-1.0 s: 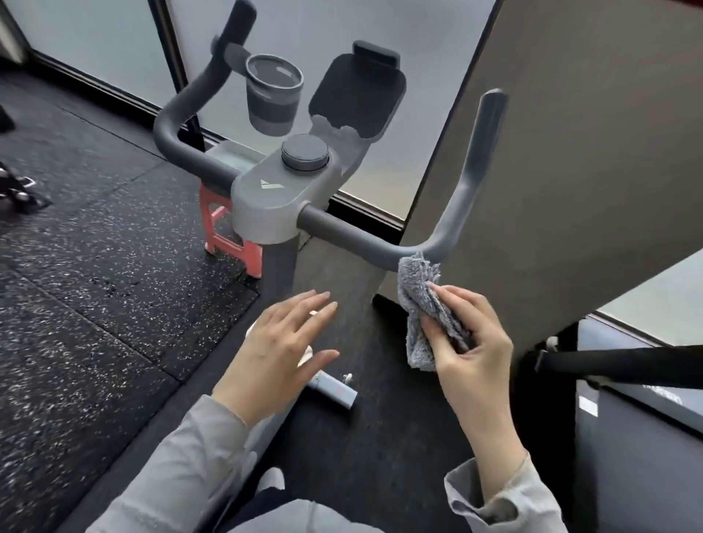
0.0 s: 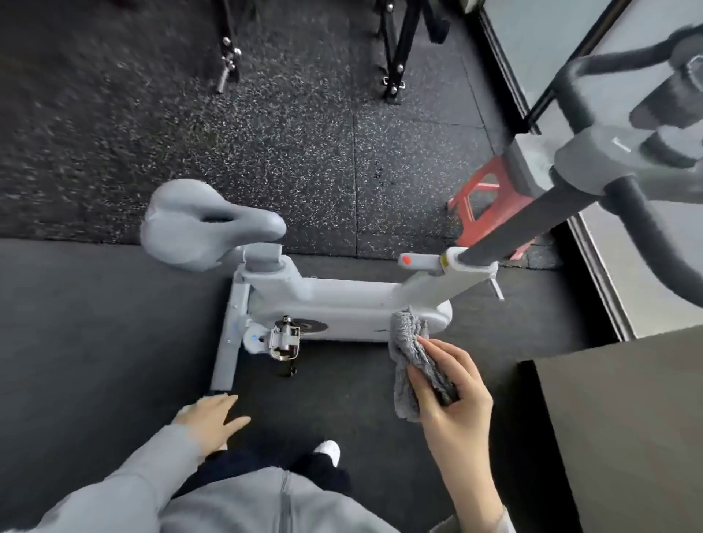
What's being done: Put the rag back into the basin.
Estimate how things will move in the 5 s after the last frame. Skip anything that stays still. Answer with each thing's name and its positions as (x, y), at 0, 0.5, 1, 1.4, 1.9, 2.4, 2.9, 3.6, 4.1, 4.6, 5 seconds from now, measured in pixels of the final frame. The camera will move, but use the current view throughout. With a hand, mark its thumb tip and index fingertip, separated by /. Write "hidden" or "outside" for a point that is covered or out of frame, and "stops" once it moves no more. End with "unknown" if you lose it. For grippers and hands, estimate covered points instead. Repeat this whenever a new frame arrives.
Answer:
gray cleaning rag: (414, 360) (68, 308) outside outside (7, 72) (76, 40) (210, 40) (331, 15) (416, 36) (493, 44) (549, 39)
left hand: (247, 412)/(236, 390) (49, 439)/(45, 424) outside outside outside (45, 132)/(53, 136) (158, 90)/(164, 92) (284, 65)/(291, 68) (349, 75)/(354, 79) (417, 79)/(421, 82) (468, 74)/(469, 77)
right hand: (409, 369)/(415, 340) (74, 318)/(61, 290) outside outside (9, 83)/(7, 60) (77, 47)/(81, 27) (206, 45)/(215, 32) (327, 18)/(339, 11) (412, 38)/(426, 33) (488, 50)/(504, 38) (545, 42)/(560, 36)

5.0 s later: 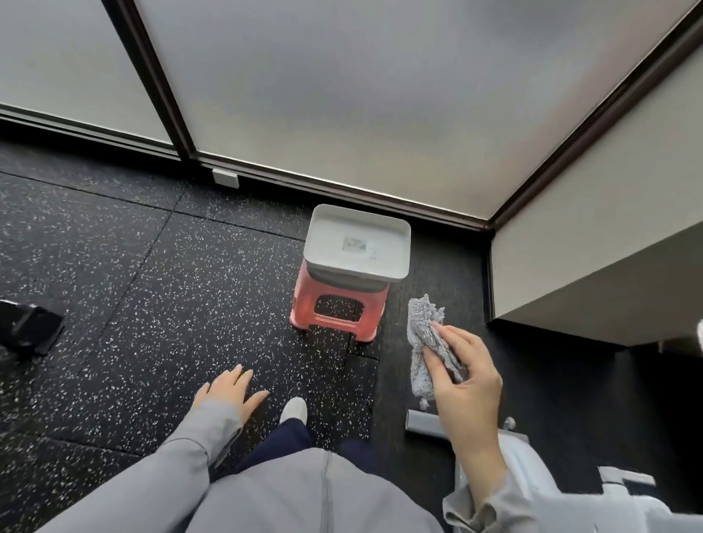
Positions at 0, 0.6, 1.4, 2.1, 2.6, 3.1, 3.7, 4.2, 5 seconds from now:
gray cleaning rag: (427, 344) (420, 193) (378, 113) (386, 114) (389, 141) (380, 150) (371, 217) (355, 244) (354, 244)
left hand: (266, 386)/(250, 364) (312, 249)/(296, 235) (373, 107)/(370, 113) (374, 108)/(380, 116) (374, 126)/(383, 110) (356, 143)/(360, 144) (354, 211)/(356, 209) (342, 237)/(342, 238) (348, 252)/(346, 229)
right hand: (425, 351)/(432, 325) (417, 201)/(421, 182) (375, 114)/(378, 100) (405, 116)/(401, 98) (412, 131)/(393, 148) (401, 143)/(392, 149) (388, 215)/(383, 218) (368, 241)/(367, 245) (360, 255)/(368, 234)

